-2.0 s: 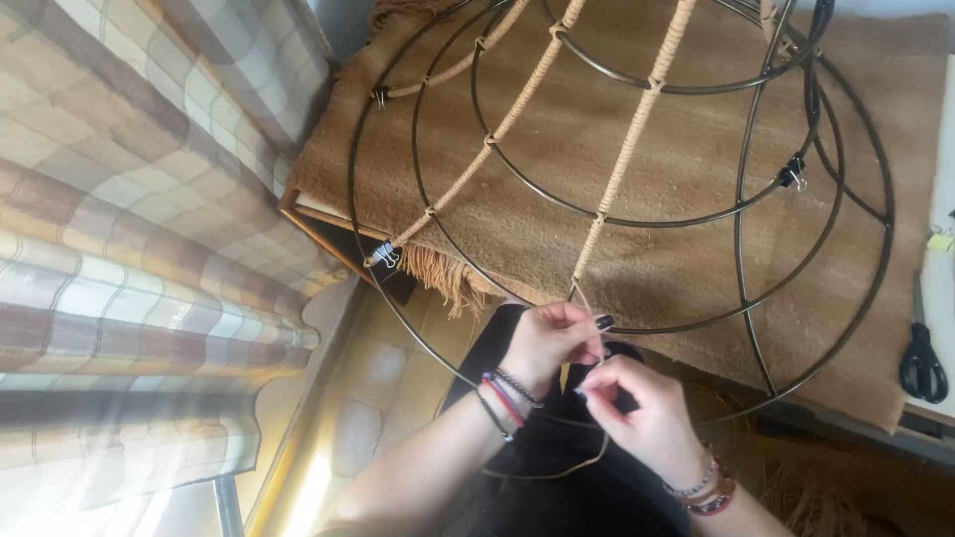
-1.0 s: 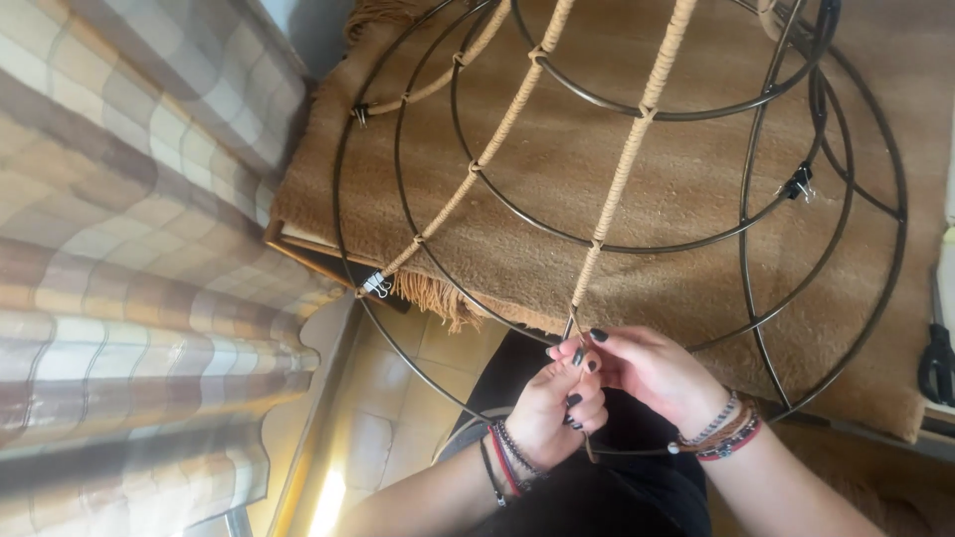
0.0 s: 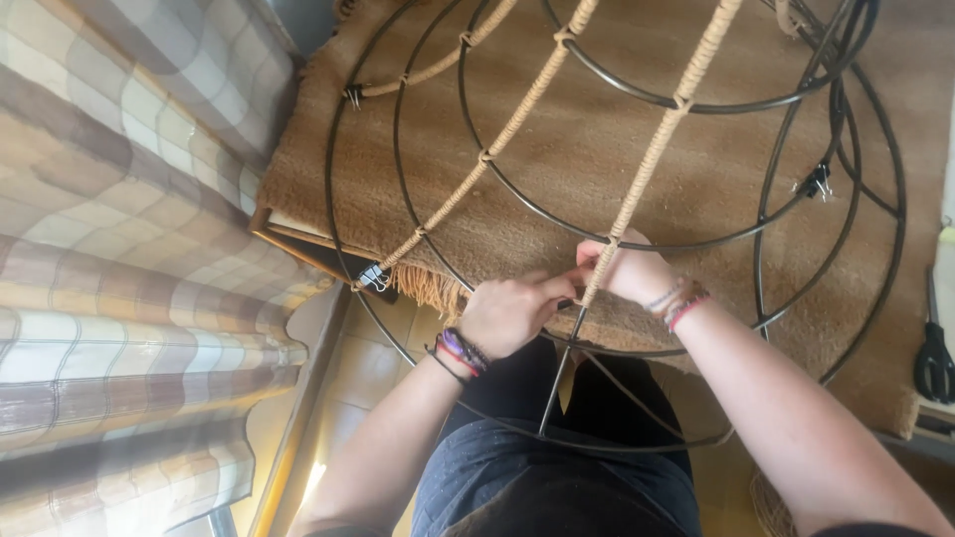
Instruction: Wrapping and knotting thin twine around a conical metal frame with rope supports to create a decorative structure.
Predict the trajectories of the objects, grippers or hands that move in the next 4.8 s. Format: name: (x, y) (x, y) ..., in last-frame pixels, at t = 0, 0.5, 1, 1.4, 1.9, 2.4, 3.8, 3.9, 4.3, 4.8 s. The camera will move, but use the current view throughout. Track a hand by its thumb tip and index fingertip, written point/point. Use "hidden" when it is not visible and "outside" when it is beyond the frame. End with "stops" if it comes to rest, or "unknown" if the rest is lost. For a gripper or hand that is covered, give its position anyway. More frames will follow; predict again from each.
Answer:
thin tan twine strand: (604, 376) (652, 423) (555, 359) (584, 391) (585, 450) (609, 428) (556, 390) (558, 393) (613, 448) (496, 350)
left hand: (560, 302)/(572, 295) (609, 385)/(618, 387) (377, 324)/(361, 338) (480, 297)/(493, 282) (567, 314)/(608, 287) (610, 386)/(609, 396) (569, 307)/(588, 302) (570, 311)/(576, 312) (596, 407)/(590, 400) (269, 326)/(277, 347)
right hand: (578, 279)/(577, 267) (637, 369)/(598, 348) (623, 354)/(653, 370) (634, 335)/(662, 358) (595, 303)/(593, 311) (614, 379)/(587, 353) (591, 329)/(602, 339) (595, 323)/(595, 331) (614, 368)/(593, 361) (629, 356)/(632, 372)

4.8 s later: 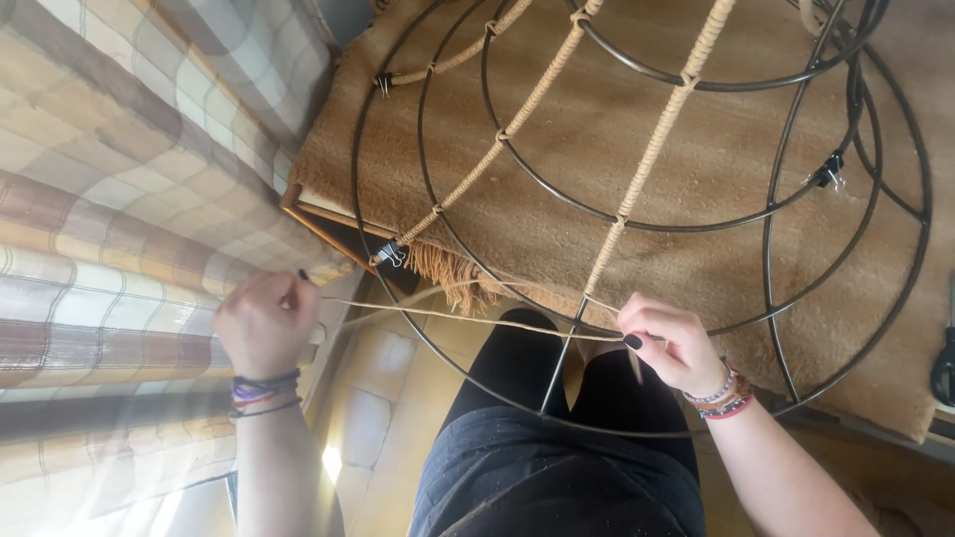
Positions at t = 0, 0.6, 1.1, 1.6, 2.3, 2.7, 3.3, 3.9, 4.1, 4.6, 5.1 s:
thin tan twine strand: (500, 324) (552, 449) (568, 289) (564, 277) (565, 279) (562, 278) (565, 281) (553, 285) (560, 287) (586, 305) (587, 374)
left hand: (289, 290)/(295, 310) (597, 340)/(588, 346) (532, 272)/(529, 283) (552, 270)/(534, 264) (541, 264)/(543, 267) (546, 260)/(534, 265) (548, 270)/(542, 268) (522, 279)/(523, 284) (537, 278)/(545, 295) (574, 325)/(590, 332) (541, 285)/(550, 260)
right hand: (628, 334)/(631, 352) (565, 413)/(589, 421) (604, 293)/(600, 276) (592, 290)/(592, 288) (594, 290)/(595, 281) (598, 289)/(600, 283) (599, 291)/(599, 286) (596, 294)/(596, 288) (597, 292)/(598, 287) (618, 299)/(608, 325) (641, 306)/(643, 318)

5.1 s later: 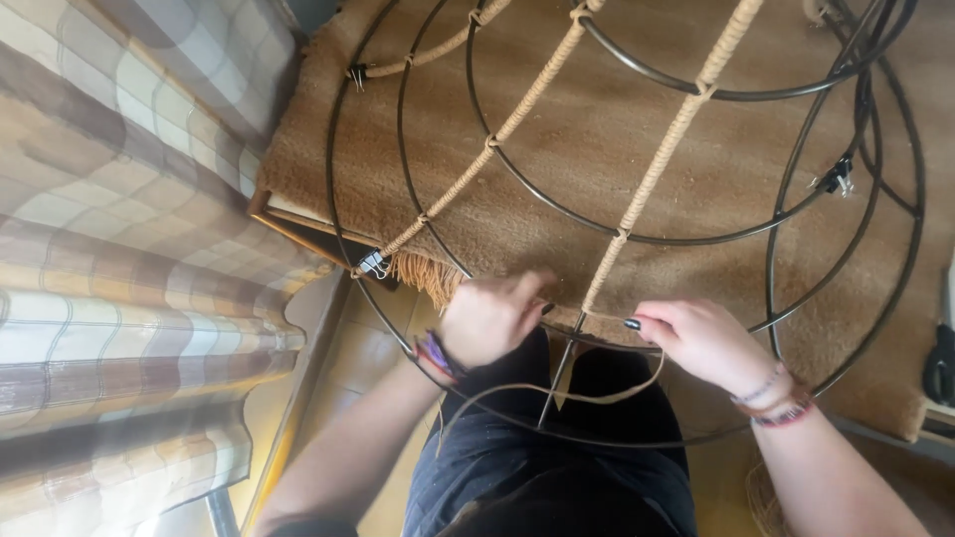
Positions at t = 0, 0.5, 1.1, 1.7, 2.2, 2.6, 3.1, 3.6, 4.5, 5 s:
thin tan twine strand: (589, 398) (574, 391) (585, 371) (588, 417) (611, 417) (640, 465) (570, 374) (553, 337) (546, 367) (595, 385)
left hand: (539, 306)/(547, 280) (569, 304)/(584, 300) (570, 366)/(561, 378) (515, 326)/(530, 313) (558, 323)/(591, 287) (573, 321)/(558, 319) (510, 374)/(505, 388) (503, 316)/(502, 306) (557, 310)/(600, 292) (561, 328)/(550, 320)
right hand: (643, 325)/(644, 334) (601, 285)/(608, 294) (619, 355)/(608, 365) (622, 343)/(649, 364) (596, 310)/(594, 321) (627, 314)/(627, 304) (620, 364)/(621, 377) (622, 338)/(629, 357) (605, 324)/(607, 334) (612, 334)/(598, 324)

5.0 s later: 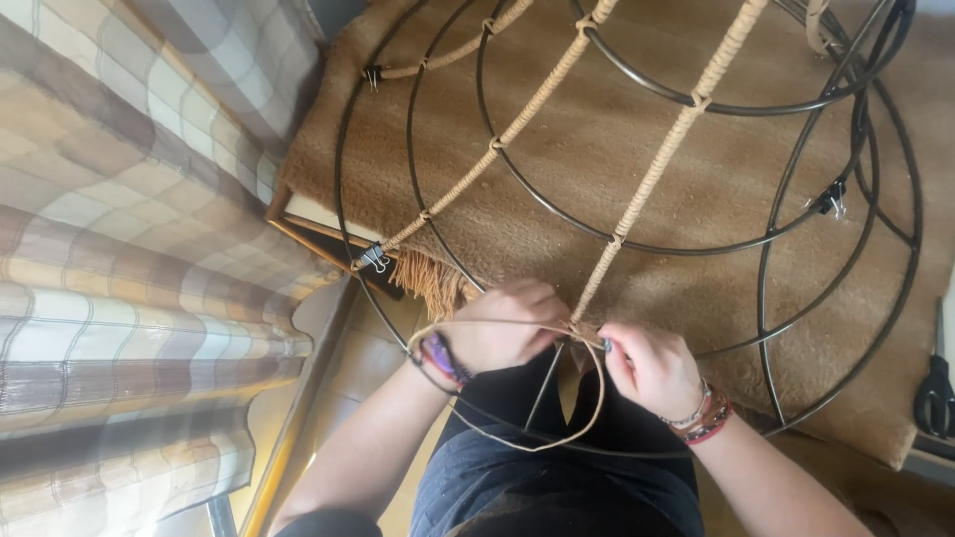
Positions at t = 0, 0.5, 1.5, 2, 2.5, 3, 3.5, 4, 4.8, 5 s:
thin tan twine strand: (597, 395) (577, 416) (512, 395) (512, 395) (540, 398) (553, 394) (541, 362) (590, 439) (584, 438) (581, 478)
left hand: (565, 338)/(554, 330) (593, 370)/(590, 377) (558, 337)/(565, 319) (547, 331)/(555, 320) (552, 334)/(591, 319) (567, 336)/(556, 338) (474, 339)/(461, 358) (544, 342)/(563, 323) (565, 333)/(557, 333) (585, 381)/(583, 372)
right hand: (614, 346)/(601, 335) (614, 362)/(595, 363) (616, 371)/(624, 384) (605, 369)/(610, 389) (597, 328)/(592, 332) (621, 349)/(609, 324) (613, 368)/(609, 382) (624, 359)/(638, 376) (605, 330)/(591, 319) (611, 381)/(585, 345)

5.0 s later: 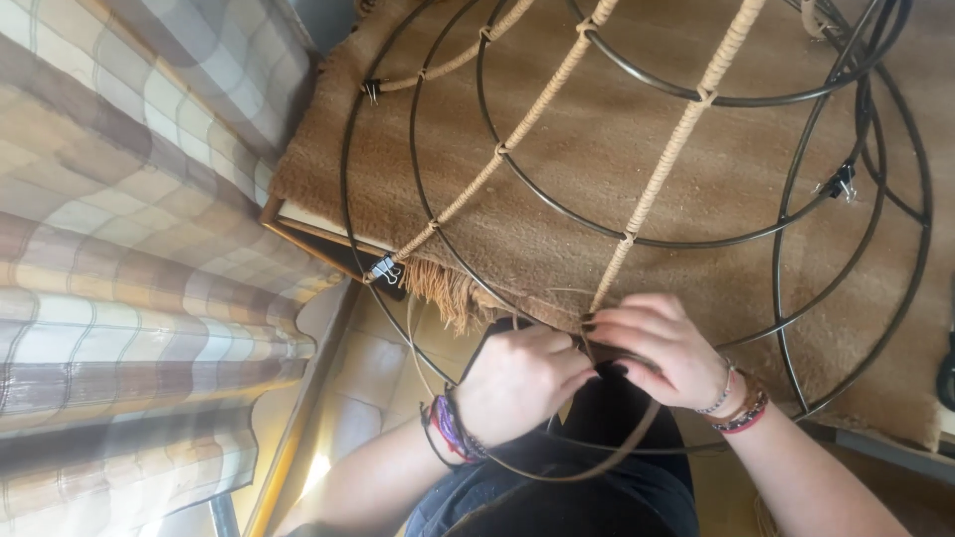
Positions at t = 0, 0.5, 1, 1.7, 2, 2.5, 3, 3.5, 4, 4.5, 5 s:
thin tan twine strand: (597, 468) (509, 352) (572, 378) (590, 391) (617, 399) (660, 438) (501, 358) (536, 388) (519, 422) (570, 329) (566, 319)
left hand: (599, 370)/(596, 361) (361, 307)/(356, 329) (548, 344)/(532, 348) (558, 318)/(575, 311) (566, 324)/(589, 332) (583, 355)/(576, 372) (348, 321)/(339, 343) (565, 328)/(557, 329) (593, 352)/(564, 353) (557, 308)/(550, 316) (564, 330)/(560, 309)
right hand: (624, 370)/(594, 335) (610, 371)/(622, 381) (608, 381)/(632, 388) (614, 325)/(619, 341) (604, 310)/(594, 323) (599, 379)/(578, 353) (617, 373)/(626, 383) (598, 386)/(600, 391) (541, 422)/(558, 420) (606, 332)/(599, 318) (597, 341)/(591, 330)

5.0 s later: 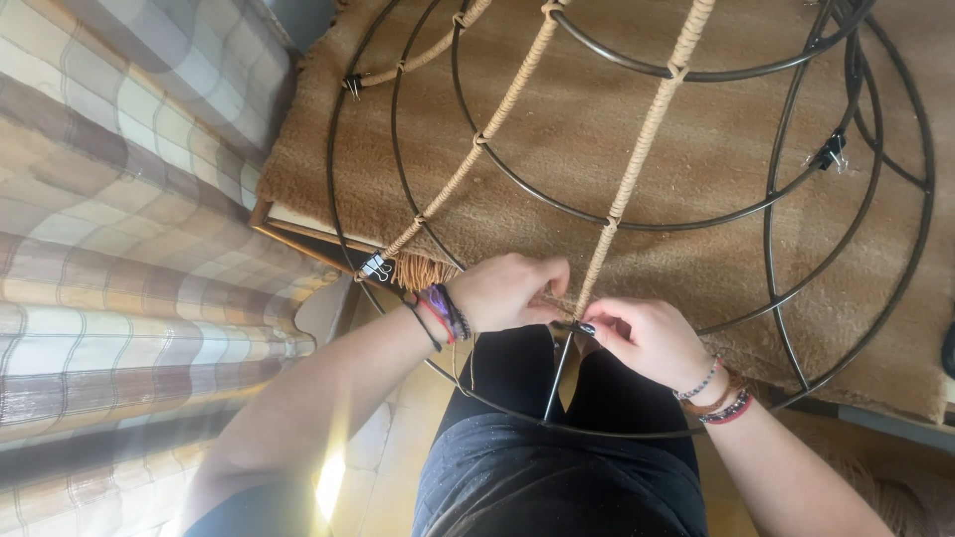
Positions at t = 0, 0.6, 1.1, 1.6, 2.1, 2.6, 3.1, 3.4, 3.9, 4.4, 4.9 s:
thin tan twine strand: (558, 307) (565, 315) (568, 340) (596, 404) (630, 388) (621, 315) (482, 389) (531, 466) (554, 408) (609, 416) (574, 448)
left hand: (556, 318)/(551, 297) (555, 314)/(530, 313) (590, 371)/(610, 365) (561, 331)/(552, 320) (550, 316)/(554, 312) (586, 396)/(588, 400) (359, 335)/(357, 366) (456, 343)/(465, 335) (596, 294)/(585, 299) (556, 359)/(554, 384) (527, 466)/(509, 461)
right hand: (591, 328)/(585, 317) (596, 327)/(588, 319) (601, 330)/(613, 334) (632, 322)/(635, 329) (556, 298)/(566, 293) (590, 359)/(552, 356) (578, 345)/(558, 343) (581, 335)/(573, 358) (601, 286)/(596, 305) (604, 341)/(610, 304) (660, 379)/(634, 328)

